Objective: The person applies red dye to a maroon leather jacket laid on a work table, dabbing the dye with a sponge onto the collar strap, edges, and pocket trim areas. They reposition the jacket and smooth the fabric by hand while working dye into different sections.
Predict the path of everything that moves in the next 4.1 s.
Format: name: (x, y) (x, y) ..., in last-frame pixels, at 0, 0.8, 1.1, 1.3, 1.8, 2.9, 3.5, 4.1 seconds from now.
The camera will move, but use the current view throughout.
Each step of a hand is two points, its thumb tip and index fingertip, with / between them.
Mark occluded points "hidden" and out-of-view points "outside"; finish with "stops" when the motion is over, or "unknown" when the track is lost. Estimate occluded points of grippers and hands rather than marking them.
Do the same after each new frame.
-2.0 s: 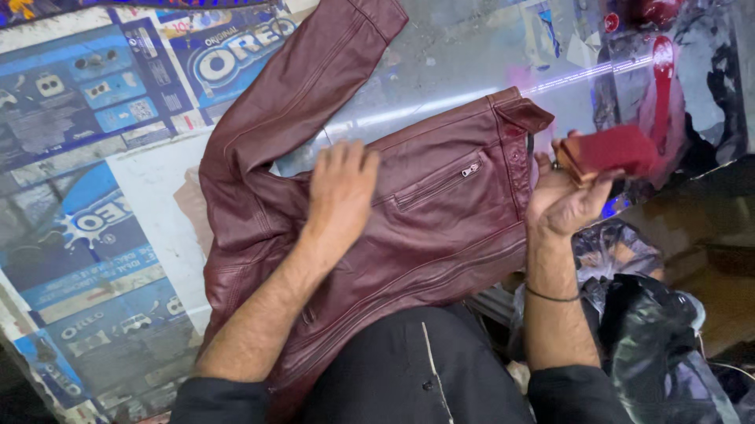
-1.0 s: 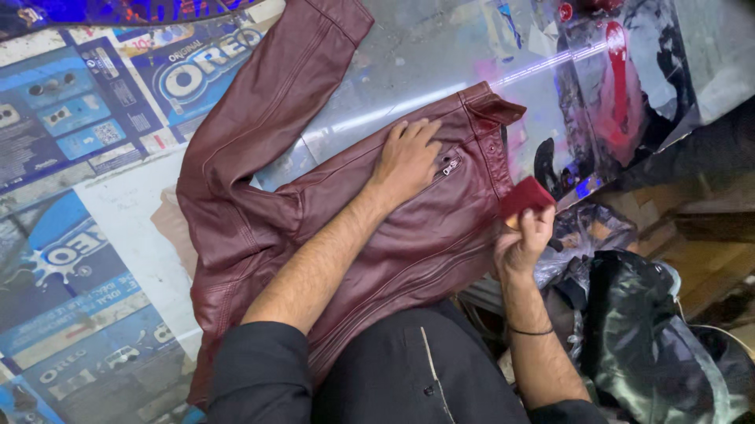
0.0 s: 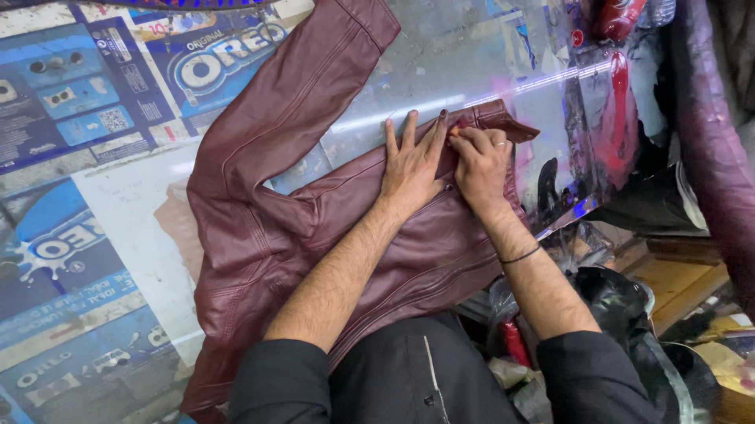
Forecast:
red dye-soaked sponge: (457, 132) (472, 128) (475, 140) (484, 134) (493, 142) (491, 140) (513, 137) (479, 136)
left hand: (441, 184)/(443, 114) (443, 182)/(445, 113) (445, 179)/(449, 117) (444, 178)/(453, 129) (444, 162)/(463, 119) (450, 185)/(463, 119) (454, 183)/(463, 118) (426, 188)/(417, 119)
right hand: (473, 139)/(464, 129) (475, 139)/(469, 129) (490, 147)/(477, 140) (496, 151)/(483, 141) (487, 158)/(489, 143) (492, 156)/(483, 146) (510, 152)/(506, 139) (478, 152)/(468, 145)

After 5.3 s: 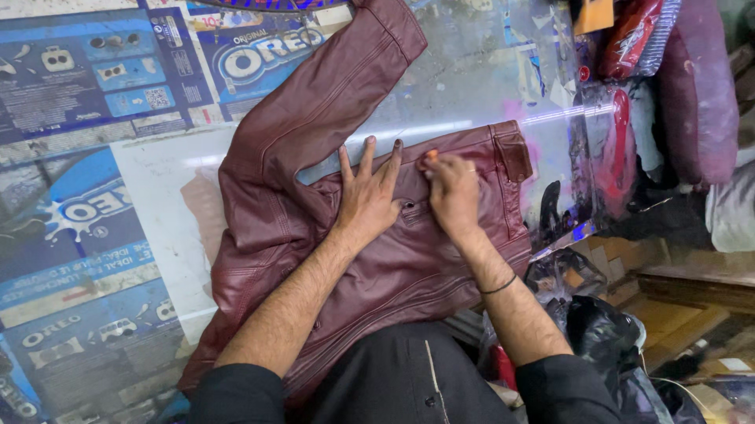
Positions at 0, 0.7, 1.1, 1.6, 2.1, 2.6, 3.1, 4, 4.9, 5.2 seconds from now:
red dye-soaked sponge: (429, 159) (453, 170) (484, 152) (493, 159) (450, 187) (449, 182) (434, 182) (424, 175) (436, 169) (472, 129)
maroon leather jacket: (354, 226) (354, 226) (354, 226) (356, 227) (354, 226) (352, 230) (343, 238) (342, 243) stops
left hand: (400, 204)/(396, 143) (401, 203)/(398, 142) (408, 199)/(418, 176) (437, 222)/(447, 208) (428, 229)/(447, 219) (417, 228)/(443, 219) (412, 229)/(424, 209) (412, 234)/(427, 220) (414, 231)/(431, 212) (413, 229)/(432, 210)
right hand: (450, 162)/(445, 152) (465, 177)/(453, 174) (490, 163)/(486, 155) (503, 174)/(502, 161) (468, 199)/(456, 187) (467, 194)/(450, 187) (456, 196)/(435, 193) (456, 184)/(448, 180) (464, 172)/(461, 165) (505, 136)/(481, 138)

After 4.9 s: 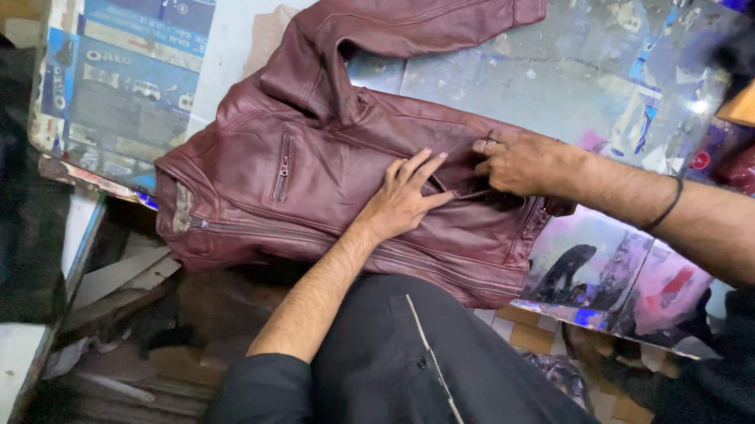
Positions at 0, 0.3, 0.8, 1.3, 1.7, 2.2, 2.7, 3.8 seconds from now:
red dye-soaked sponge: (484, 165) (535, 128) (550, 137) (519, 137) (578, 175) (540, 192) (482, 160) (456, 176)
left hand: (426, 205)/(452, 197) (427, 203)/(453, 196) (452, 197)/(464, 182) (458, 206)/(466, 191) (419, 188)/(436, 167) (403, 191)/(426, 169) (401, 212)/(429, 193) (400, 212)/(438, 195)
right hand: (508, 183)/(510, 177) (564, 154)/(539, 141) (561, 163)/(562, 140) (538, 163)/(525, 146) (594, 191)/(604, 169) (552, 206)/(565, 182) (482, 182)/(467, 167) (473, 200)/(453, 183)

